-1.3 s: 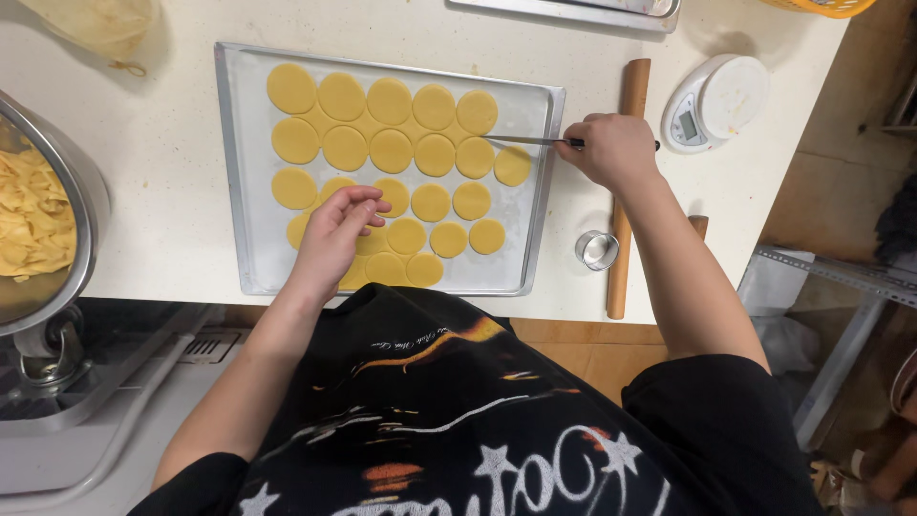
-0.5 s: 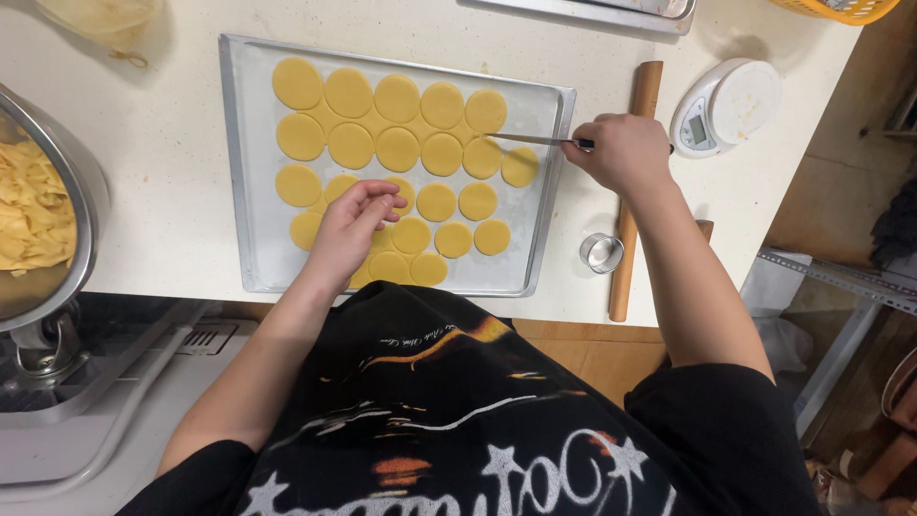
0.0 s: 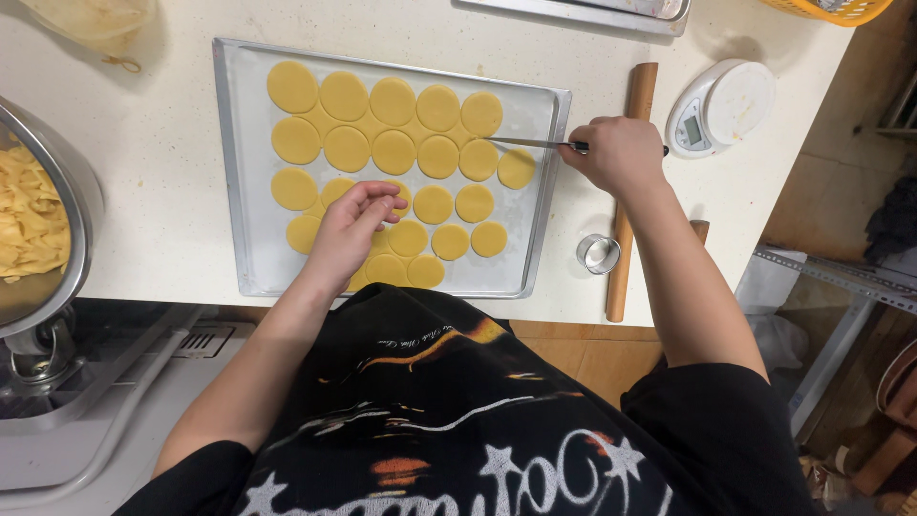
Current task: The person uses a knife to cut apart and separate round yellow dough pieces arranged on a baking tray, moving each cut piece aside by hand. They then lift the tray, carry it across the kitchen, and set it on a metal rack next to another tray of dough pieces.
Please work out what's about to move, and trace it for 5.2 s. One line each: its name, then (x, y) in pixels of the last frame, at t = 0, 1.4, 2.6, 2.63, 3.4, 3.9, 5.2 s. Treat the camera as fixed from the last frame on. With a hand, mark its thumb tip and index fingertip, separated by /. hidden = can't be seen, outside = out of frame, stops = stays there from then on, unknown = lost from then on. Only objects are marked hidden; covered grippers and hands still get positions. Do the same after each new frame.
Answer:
black-handled knife: (567, 145) (568, 137) (553, 137) (551, 137) (557, 139) (553, 132) (535, 124)
small yellow dough scrap: (460, 135) (460, 135) (460, 135) (460, 135) (460, 135) (460, 135) (445, 119)
left hand: (389, 200)/(399, 192) (390, 195)/(400, 187) (391, 195)/(401, 187) (391, 195)/(401, 187) (392, 193)/(402, 187) (390, 193)/(401, 187) (448, 127)/(438, 89)
right hand: (562, 149)/(580, 151) (563, 145)/(580, 145) (546, 144)/(557, 139) (546, 143)/(559, 139) (550, 145)/(561, 144) (548, 136)/(562, 137) (527, 130)/(537, 129)

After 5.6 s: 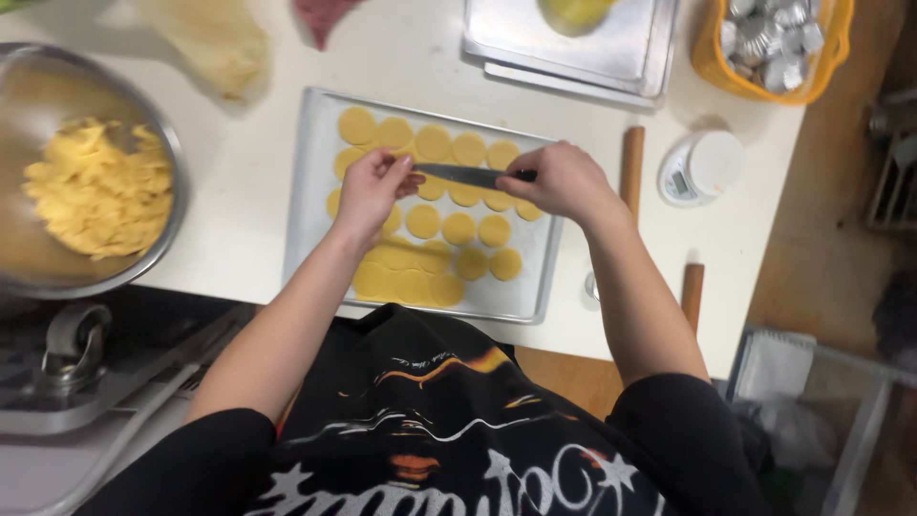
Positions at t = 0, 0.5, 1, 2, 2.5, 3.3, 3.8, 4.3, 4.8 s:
black-handled knife: (502, 178) (494, 203) (548, 241) (501, 241) (503, 239) (467, 264) (489, 255) (554, 219) (542, 195)
left hand: (409, 157)/(411, 157) (158, 199)/(89, 172) (330, 228)/(327, 198) (409, 237)/(407, 213) (411, 239)/(411, 214) (403, 183)/(423, 184) (155, 193)/(149, 206) (215, 201)/(209, 196) (409, 241)/(408, 243)
right hand: (502, 185)/(511, 180) (490, 203)/(493, 210) (543, 239)/(546, 248) (501, 244)/(504, 209) (504, 242)/(506, 207) (466, 272)/(450, 225) (488, 259)/(487, 235) (541, 215)/(544, 217) (532, 195)/(535, 201)

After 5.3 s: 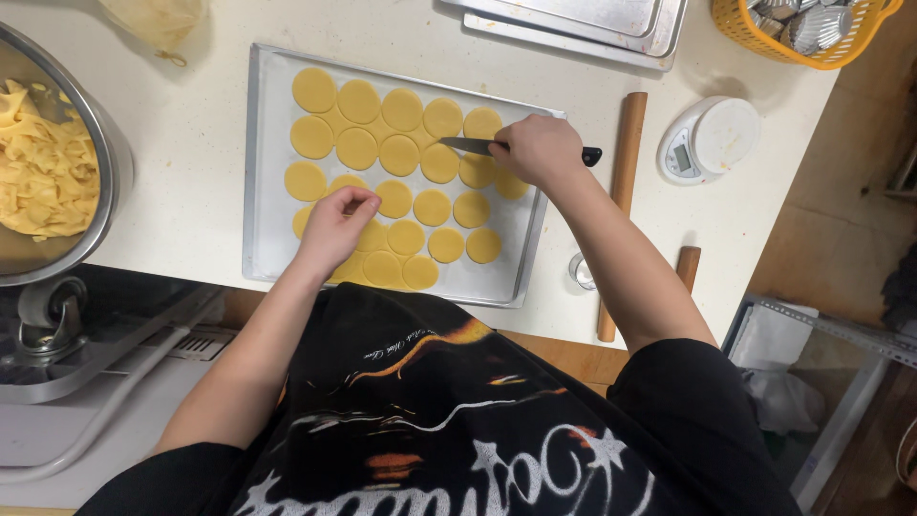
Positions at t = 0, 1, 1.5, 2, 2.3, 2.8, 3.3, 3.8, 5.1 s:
black-handled knife: (513, 149) (499, 158) (487, 161) (477, 149) (446, 170) (365, 202) (427, 224) (460, 255) (454, 216)
star-shaped yellow dough scrap: (421, 138) (424, 134) (416, 137) (375, 120) (233, 115) hidden hidden hidden hidden
left hand: (376, 201)/(378, 202) (424, 146)/(422, 114) (414, 140)/(411, 112) (367, 97)/(365, 79) (214, 97)/(225, 85) (26, 141)/(16, 113) (270, 157)/(271, 152) (368, 180)/(374, 180) (288, 168)/(285, 156)
right hand: (499, 149)/(503, 155) (484, 156)/(488, 156) (474, 159)/(478, 163) (464, 148)/(471, 149) (438, 167)/(448, 170) (350, 196)/(361, 197) (419, 227)/(424, 222) (450, 253)/(448, 242) (453, 216)/(459, 179)

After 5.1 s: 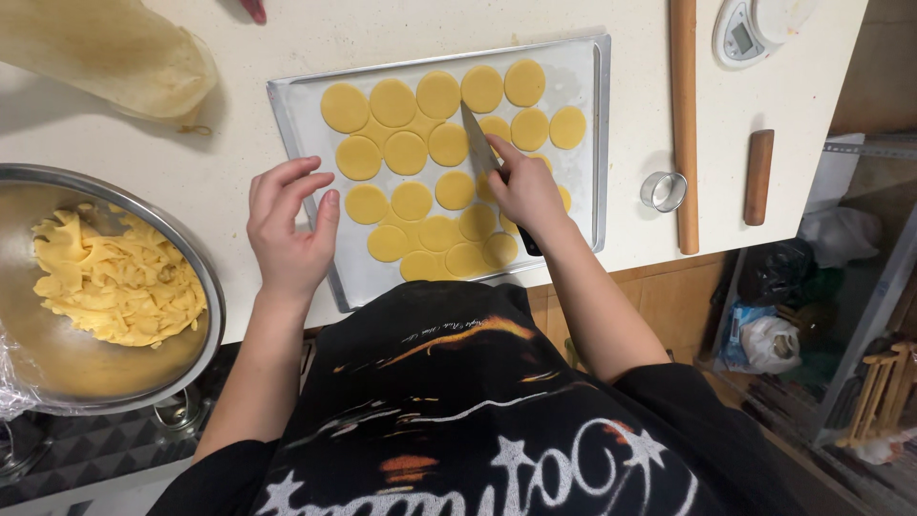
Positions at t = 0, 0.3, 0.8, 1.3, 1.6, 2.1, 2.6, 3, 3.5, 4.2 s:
black-handled knife: (496, 173) (496, 171) (498, 173) (495, 172) (495, 169) (500, 169) (472, 235) (521, 200) (504, 158) (486, 159)
left hand: (334, 191)/(328, 180) (335, 192)/(329, 181) (354, 192)/(350, 179) (361, 193)/(359, 182) (362, 193)/(360, 182) (375, 185)/(374, 173) (398, 155)/(407, 148) (149, 220)/(154, 210) (173, 230)/(171, 220) (323, 208)/(322, 201)
right hand: (495, 174)/(489, 133) (495, 174)/(489, 132) (496, 177)/(492, 135) (496, 175)/(489, 133) (494, 171)/(487, 130) (496, 170)/(492, 128) (470, 239)/(449, 196) (515, 201)/(507, 158) (502, 161)/(496, 119) (485, 164)/(482, 117)

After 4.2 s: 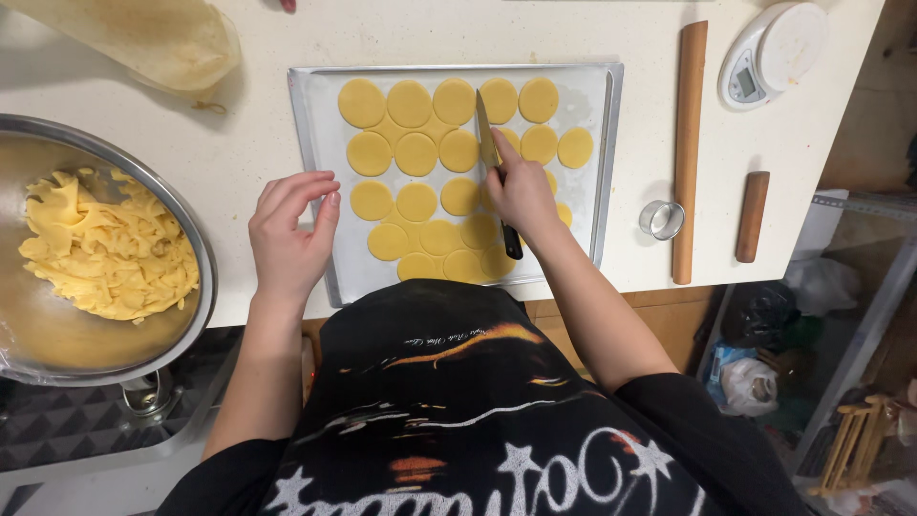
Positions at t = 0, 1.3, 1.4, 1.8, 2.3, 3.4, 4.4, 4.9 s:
black-handled knife: (496, 169) (500, 191) (504, 190) (560, 147) (556, 137) (531, 134) (499, 169) (509, 152)
star-shaped yellow dough scrap: (434, 128) (434, 128) (434, 128) (434, 128) (434, 128) (437, 130) (374, 152) hidden
left hand: (334, 195)/(334, 188) (347, 191)/(348, 184) (350, 193)/(350, 186) (372, 202)/(371, 193) (381, 202)/(380, 193) (442, 158)/(433, 118) (362, 150)/(365, 131) (153, 242)/(118, 222)
right hand: (494, 173)/(496, 128) (497, 193)/(496, 151) (502, 195)/(500, 164) (536, 140)/(551, 146) (525, 132)/(545, 136) (501, 130)/(519, 130) (470, 169)/(486, 166) (484, 151)/(499, 148)

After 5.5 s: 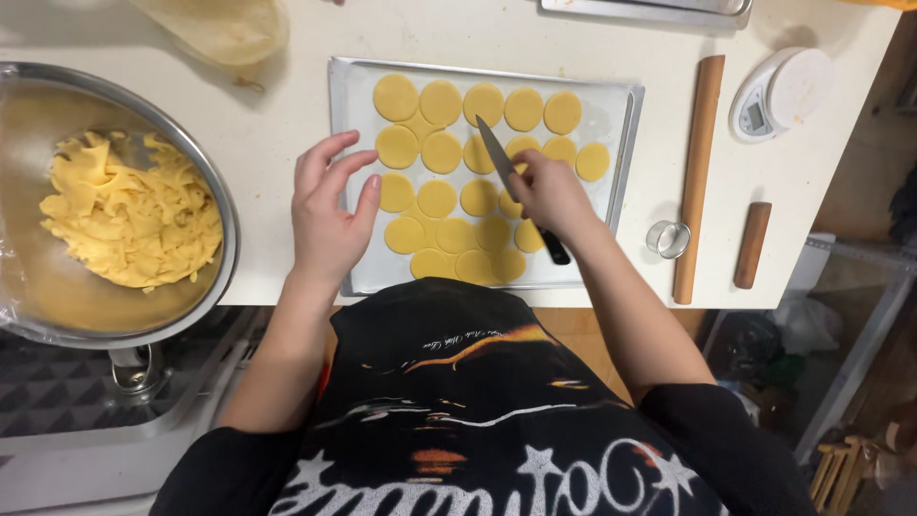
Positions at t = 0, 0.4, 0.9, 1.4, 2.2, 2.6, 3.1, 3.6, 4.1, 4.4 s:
black-handled knife: (519, 189) (496, 194) (495, 190) (493, 184) (488, 241) (513, 228) (499, 234) (493, 231) (489, 220) (494, 223)
right hand: (512, 177)/(512, 166) (491, 184)/(487, 157) (488, 182)/(485, 155) (488, 175)/(485, 148) (480, 234)/(463, 199) (509, 220)/(494, 191) (495, 227)/(488, 195) (487, 222)/(481, 192) (484, 212)/(479, 180) (488, 214)/(481, 182)

